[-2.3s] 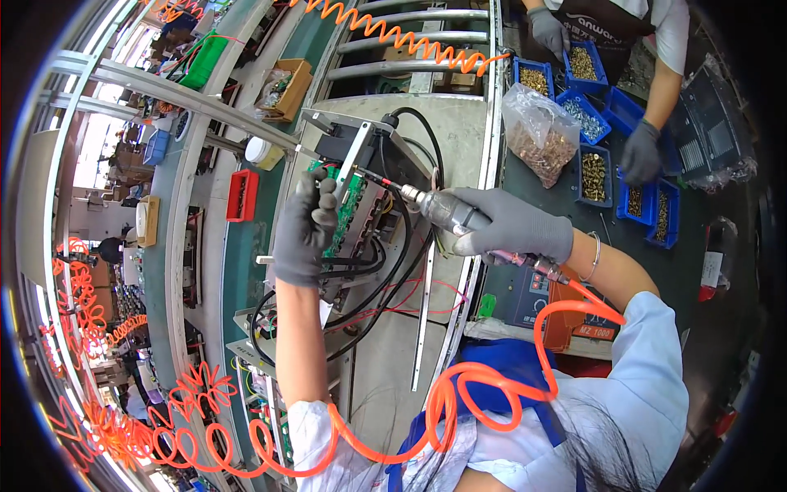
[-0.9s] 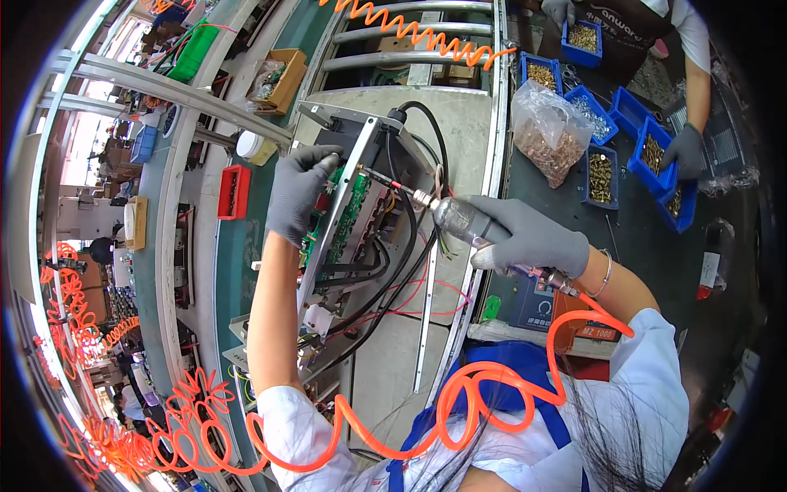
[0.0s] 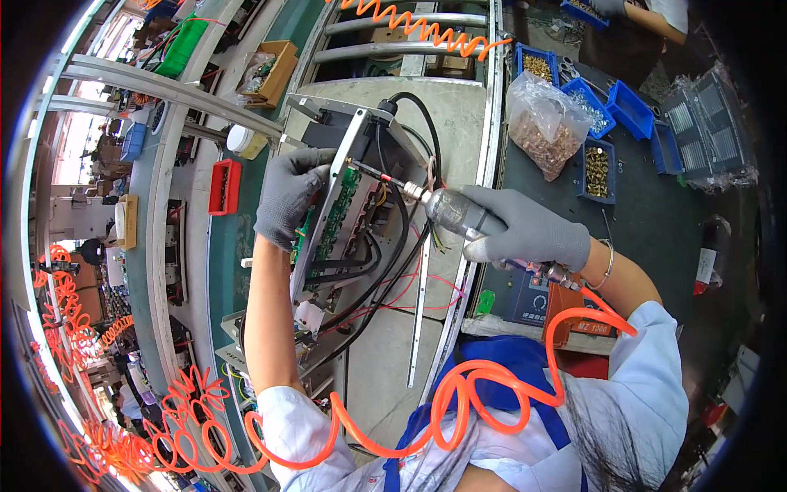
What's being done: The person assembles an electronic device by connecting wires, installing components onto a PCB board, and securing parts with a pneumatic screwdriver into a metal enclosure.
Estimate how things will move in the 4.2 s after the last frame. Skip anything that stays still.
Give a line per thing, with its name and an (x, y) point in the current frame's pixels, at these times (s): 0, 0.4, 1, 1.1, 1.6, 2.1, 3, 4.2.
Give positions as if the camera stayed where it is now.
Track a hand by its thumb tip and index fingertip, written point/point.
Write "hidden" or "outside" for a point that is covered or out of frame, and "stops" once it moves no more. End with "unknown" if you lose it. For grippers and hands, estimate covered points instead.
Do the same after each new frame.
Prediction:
pneumatic screwdriver: (460, 214) (460, 214) (405, 348) (403, 353) (394, 355) (394, 353) (392, 362) (381, 432)
left hand: (328, 169)/(334, 156) (322, 168)/(329, 154) (263, 291)/(276, 277) (262, 296)/(270, 280) (287, 287)/(292, 273) (287, 287)/(290, 275) (291, 294)/(294, 276) (379, 449)/(382, 444)
right hand: (473, 256)/(451, 209) (472, 255)/(449, 199) (422, 382)/(400, 325) (418, 386)/(397, 329) (408, 383)/(386, 332) (406, 380)/(393, 322) (400, 382)/(385, 335) (320, 315)/(296, 297)

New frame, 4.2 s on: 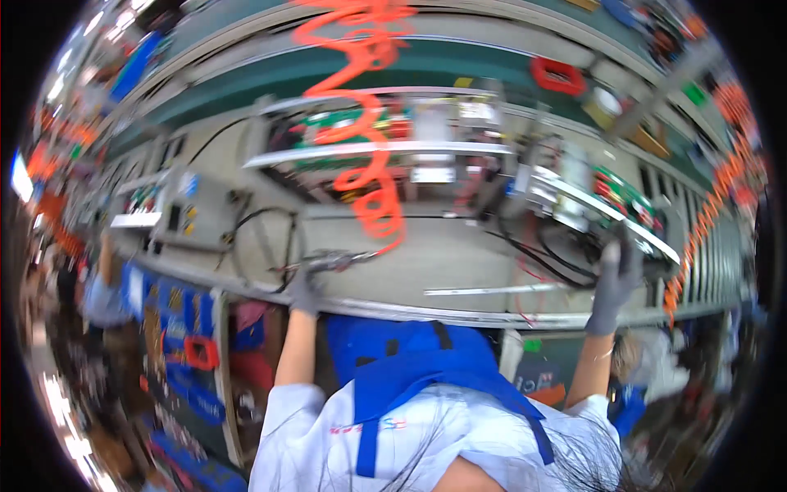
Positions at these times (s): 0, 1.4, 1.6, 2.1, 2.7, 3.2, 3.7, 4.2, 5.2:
pneumatic screwdriver: (330, 262) (327, 228) stops
open metal chassis with green circuit board: (590, 209) (575, 222) (550, 215) (579, 210) (623, 204) (628, 226) (620, 220) (603, 186) (620, 217)
long silver metal strip: (492, 290) (492, 290) (492, 290) (492, 290) (492, 290) (492, 212) (486, 229) (557, 196) (518, 165)
left hand: (308, 266)/(308, 265) (389, 252)/(356, 252) (533, 276)/(504, 243) (589, 217)/(542, 201) (622, 142)/(604, 116) (513, 203)/(510, 190) (496, 234)/(492, 230) (567, 256)/(541, 210) (527, 234)/(521, 211)
right hand: (613, 244)/(626, 227) (672, 259)/(668, 257) (681, 229)/(674, 220) (673, 208)/(664, 218) (682, 269)/(667, 276) (614, 315)/(618, 311) (594, 298)/(603, 293) (595, 249)/(603, 235) (670, 229)/(661, 219)

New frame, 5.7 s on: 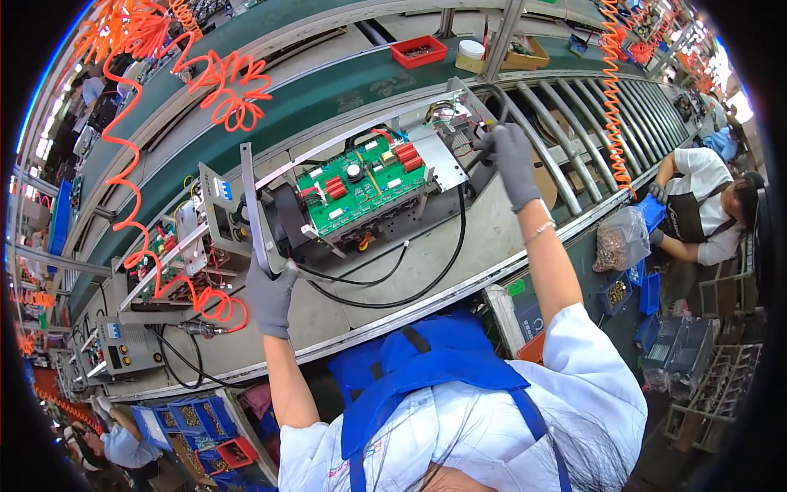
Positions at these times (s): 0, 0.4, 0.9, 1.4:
long silver metal strip: (253, 215) (287, 205) (312, 187) (378, 209)
left hand: (291, 264)/(274, 246) (297, 257)/(260, 235) (338, 200)/(380, 186) (397, 273)/(391, 244)
right hand: (499, 127)/(490, 129) (512, 229)/(516, 228) (404, 261)/(393, 261) (486, 206)/(479, 193)

